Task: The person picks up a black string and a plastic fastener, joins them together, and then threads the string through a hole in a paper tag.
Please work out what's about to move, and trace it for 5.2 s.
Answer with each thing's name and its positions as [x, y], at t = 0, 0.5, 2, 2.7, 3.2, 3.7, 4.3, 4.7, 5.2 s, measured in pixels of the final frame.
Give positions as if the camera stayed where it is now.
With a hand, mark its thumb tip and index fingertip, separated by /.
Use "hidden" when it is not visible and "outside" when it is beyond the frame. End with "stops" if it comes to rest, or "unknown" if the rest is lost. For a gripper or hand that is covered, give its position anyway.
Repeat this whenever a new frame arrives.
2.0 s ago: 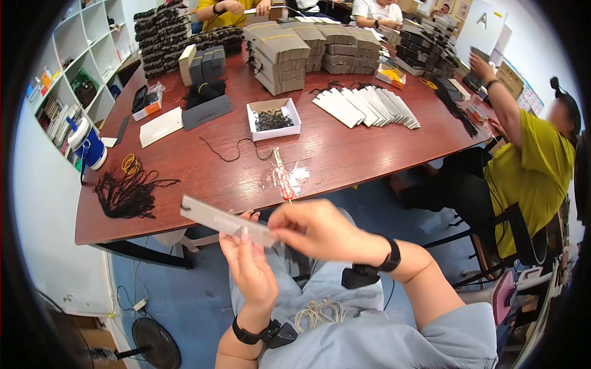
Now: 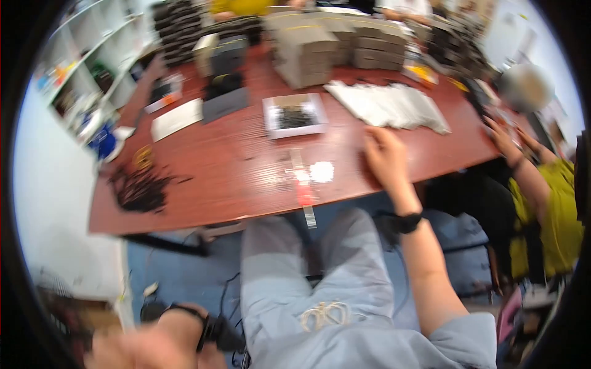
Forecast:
black string: hidden hidden [171, 173] [253, 133] [255, 128] [239, 103] [272, 93] [249, 126] [259, 128]
left hand: outside [132, 167]/[131, 166] [174, 147]/[172, 150] [262, 98]/[265, 95] [262, 100]/[265, 100] [178, 149]/[175, 145] [279, 92]/[280, 87] [259, 89]/[264, 90] [269, 92]/[272, 91]
right hand: [370, 141]/[368, 129] [369, 140]/[367, 130] [367, 142]/[365, 132] [351, 132]/[349, 124] [260, 96]/[261, 100] [305, 62]/[296, 67] [288, 77]/[281, 77] [284, 110]/[285, 103] [287, 103]/[286, 100]

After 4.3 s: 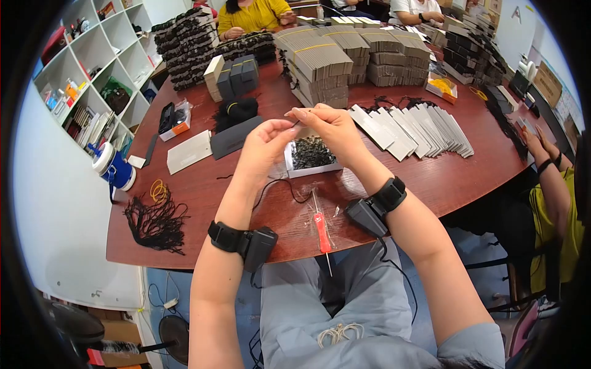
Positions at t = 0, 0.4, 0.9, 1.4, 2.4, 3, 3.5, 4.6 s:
black string: [284, 134] [262, 170] [273, 171] [274, 173] [277, 175] [274, 171] [276, 171] [297, 156]
small black plastic fastener: hidden hidden [294, 137] [298, 128] [294, 130] [297, 128] [292, 124] [313, 124]
left hand: [292, 132]/[293, 125] [270, 128]/[275, 127] [281, 131]/[285, 128] [281, 132]/[285, 128] [286, 135]/[287, 132] [278, 131]/[282, 127] [282, 133]/[287, 130] [288, 136]/[296, 135]
right hand: [300, 117]/[292, 115] [299, 147]/[300, 139] [302, 140]/[301, 136] [304, 132]/[301, 126] [299, 134]/[298, 116] [304, 135]/[300, 127] [299, 123]/[295, 123] [321, 100]/[310, 113]

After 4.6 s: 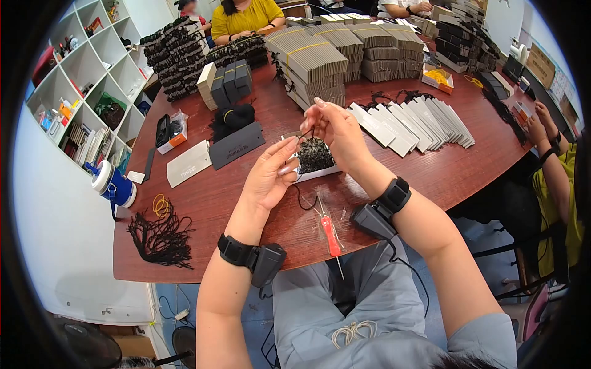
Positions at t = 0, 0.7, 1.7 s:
black string: [299, 161] [284, 158] [286, 158]
small black plastic fastener: [313, 127] hidden [289, 122]
left hand: [289, 141]/[297, 139] [263, 133]/[273, 123] [267, 132]/[279, 128]
right hand: [320, 102]/[309, 116] [296, 128]/[295, 165] [301, 124]/[293, 120]

